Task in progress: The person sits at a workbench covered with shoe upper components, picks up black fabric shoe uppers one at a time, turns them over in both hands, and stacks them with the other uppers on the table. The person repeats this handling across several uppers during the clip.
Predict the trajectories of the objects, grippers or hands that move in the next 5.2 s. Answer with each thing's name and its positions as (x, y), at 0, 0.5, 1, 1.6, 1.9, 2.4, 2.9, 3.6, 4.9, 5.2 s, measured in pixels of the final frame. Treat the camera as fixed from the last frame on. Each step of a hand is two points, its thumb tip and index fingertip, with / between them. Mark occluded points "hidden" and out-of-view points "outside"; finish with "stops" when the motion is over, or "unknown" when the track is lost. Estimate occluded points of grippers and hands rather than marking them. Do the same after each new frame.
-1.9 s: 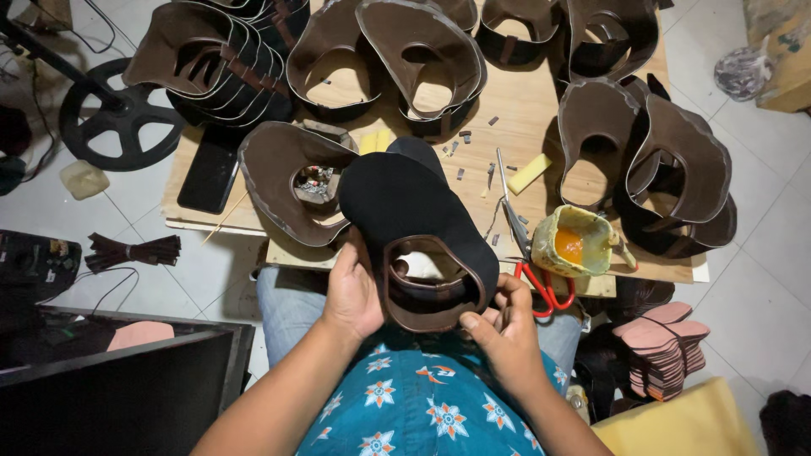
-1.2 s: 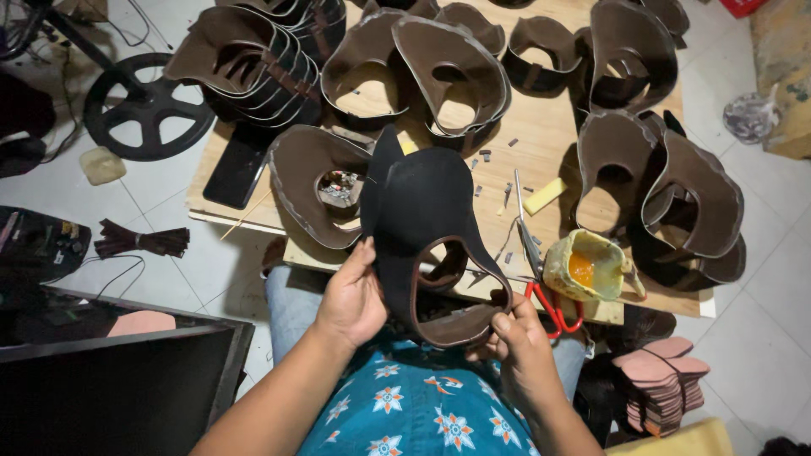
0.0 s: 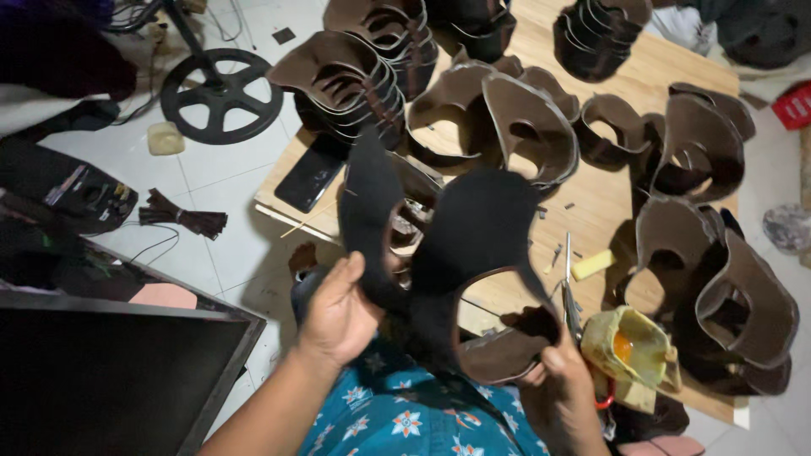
black shoe upper with brown lining: (479, 260) (388, 66) (315, 65) (335, 88) stops
black shoe upper with brown lining: (370, 215) (216, 202) (194, 202) (330, 246) (452, 296) (514, 324) (521, 328) (520, 325) (586, 315) (574, 322)
left hand: (355, 254)/(378, 244) (188, 228)/(218, 215) (176, 229)/(195, 217) (303, 286)/(321, 299) (429, 336)/(450, 322) (482, 340)/(522, 331) (464, 328)/(473, 300) (452, 328)/(464, 302) (560, 365)/(561, 337) (570, 363)/(573, 325)
right hand: (552, 353)/(536, 306) (321, 96)/(337, 26) (281, 73)/(280, 46) (433, 290)/(394, 276) (524, 336)/(479, 326) (590, 361)/(541, 348) (547, 404)/(578, 341) (553, 403)/(579, 345) (589, 386)/(592, 357) (580, 382)/(577, 354)

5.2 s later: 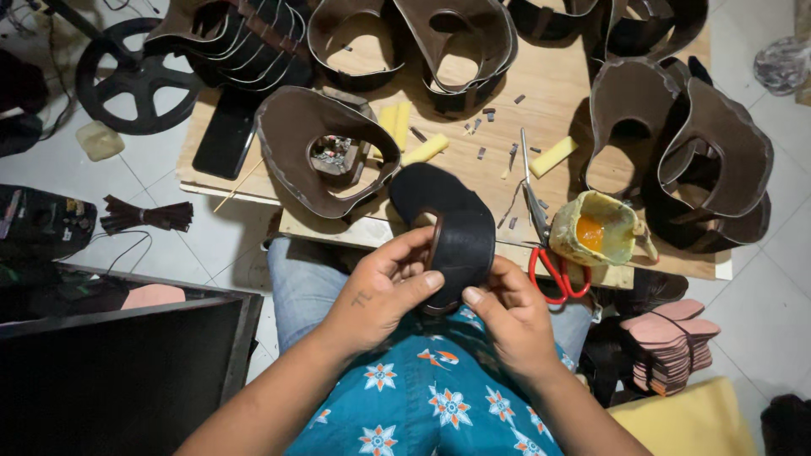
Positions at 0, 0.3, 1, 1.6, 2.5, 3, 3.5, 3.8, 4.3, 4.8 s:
black shoe upper with brown lining: (451, 231) (461, 202) (453, 230) (444, 251) (456, 230) (424, 192) (469, 12) outside outside outside
black shoe upper with brown lining: (463, 99) (463, 99) (463, 99) (463, 99) (463, 99) (463, 99) (463, 99) (463, 99) (463, 99) (465, 77)
left hand: (436, 280)/(445, 234) (439, 291)/(455, 252) (410, 290)/(424, 233) (421, 314)/(426, 234) (417, 296)/(430, 244) (401, 263)/(401, 236) (398, 195)/(409, 168) (400, 160)/(402, 145) (409, 135)/(413, 136) (412, 163)/(409, 155)
right hand: (470, 295)/(469, 265) (471, 297)/(492, 240) (494, 264)/(461, 243) (471, 265)/(439, 265) (494, 245)/(485, 224) (533, 265)/(517, 221) (488, 159)/(473, 133) outside outside (409, 70)/(431, 37)

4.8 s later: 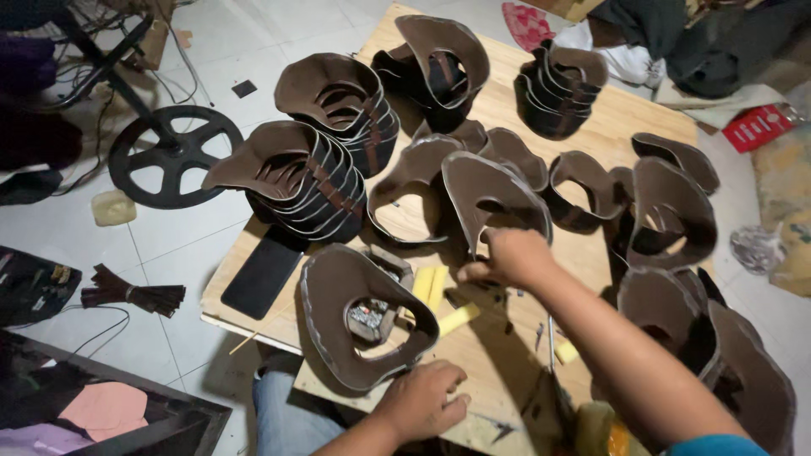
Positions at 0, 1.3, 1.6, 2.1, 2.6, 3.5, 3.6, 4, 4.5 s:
black shoe upper with brown lining: (494, 203) (459, 419) (465, 425) (467, 407) (471, 441) outside outside outside (689, 401)
black shoe upper with brown lining: (497, 247) (452, 374) (459, 382) (447, 361) (446, 380) (466, 372) (463, 370) (458, 372) (444, 386)
left hand: (466, 401)/(460, 382) outside outside outside outside outside/(454, 455) outside outside/(446, 454) outside/(433, 426)
right hand: (468, 279)/(491, 247) outside outside outside outside outside outside outside outside

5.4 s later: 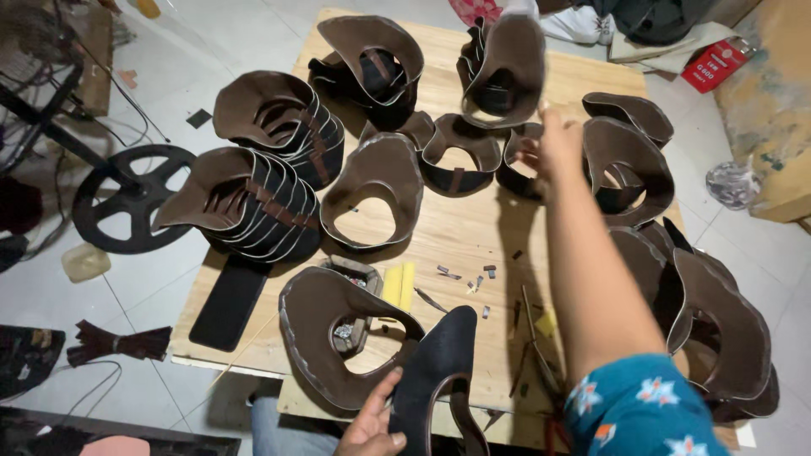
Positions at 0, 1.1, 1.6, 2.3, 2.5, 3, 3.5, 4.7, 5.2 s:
black shoe upper with brown lining: (437, 374) outside outside outside outside outside outside outside outside
left hand: (399, 441)/(402, 371) outside/(401, 443) outside outside outside outside outside outside outside
right hand: (543, 99)/(538, 109) outside outside outside outside outside outside outside outside

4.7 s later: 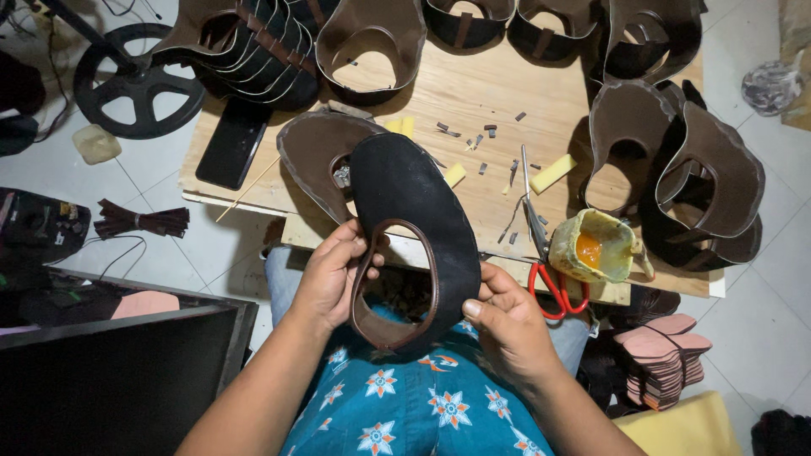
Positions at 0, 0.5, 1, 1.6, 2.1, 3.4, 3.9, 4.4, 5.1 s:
black shoe upper with brown lining: (416, 228) (413, 234) (422, 227) (365, 158) outside outside (329, 31) (342, 52) (428, 236)
left hand: (363, 243)/(375, 224) (360, 244)/(373, 223) (394, 254)/(395, 224) (282, 191)/(275, 159) (263, 230)/(257, 229) (269, 230)/(259, 210) (275, 233)/(264, 213) (269, 228)/(259, 207) (299, 256)/(305, 214)
right hand: (467, 307)/(459, 267) (466, 312)/(458, 272) (476, 288)/(470, 250) (397, 249)/(388, 213) outside outside (361, 37)/(350, 48) (373, 59)/(361, 53) (504, 253)/(482, 246)

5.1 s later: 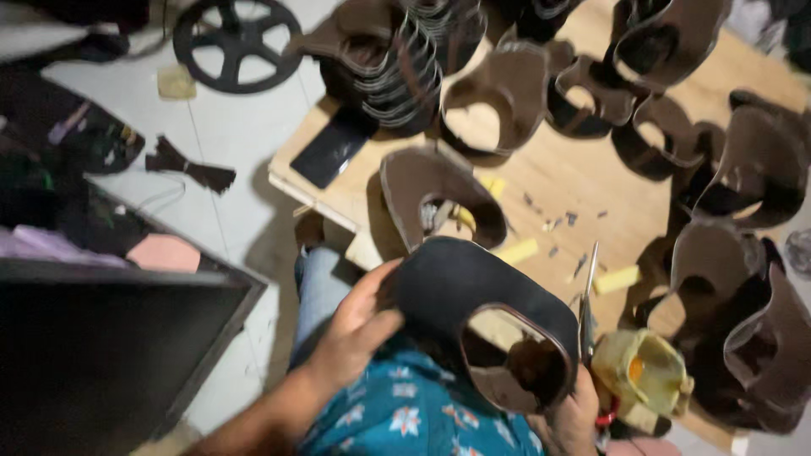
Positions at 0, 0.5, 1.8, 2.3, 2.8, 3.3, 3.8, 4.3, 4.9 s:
black shoe upper with brown lining: (488, 310) (499, 363) outside outside stops
black shoe upper with brown lining: (494, 101) (494, 101) (494, 101) (494, 101) (496, 97) (584, 268) (495, 329) (476, 344) (752, 33)
left hand: (392, 315)/(406, 271) (465, 387)/(476, 337) (355, 225)/(339, 202) (353, 242)/(341, 237) (365, 250)/(352, 249) (400, 328)/(412, 326) (474, 374)/(488, 317) (423, 343)/(442, 302) (387, 303)/(397, 281)
right hand: (565, 360)/(543, 345) (577, 420)/(553, 418) outside (448, 33)/outside (478, 154)/(480, 134) (680, 381)/(670, 369) (571, 435)/(549, 381) (576, 439)/(556, 408) (752, 86)/(805, 46)

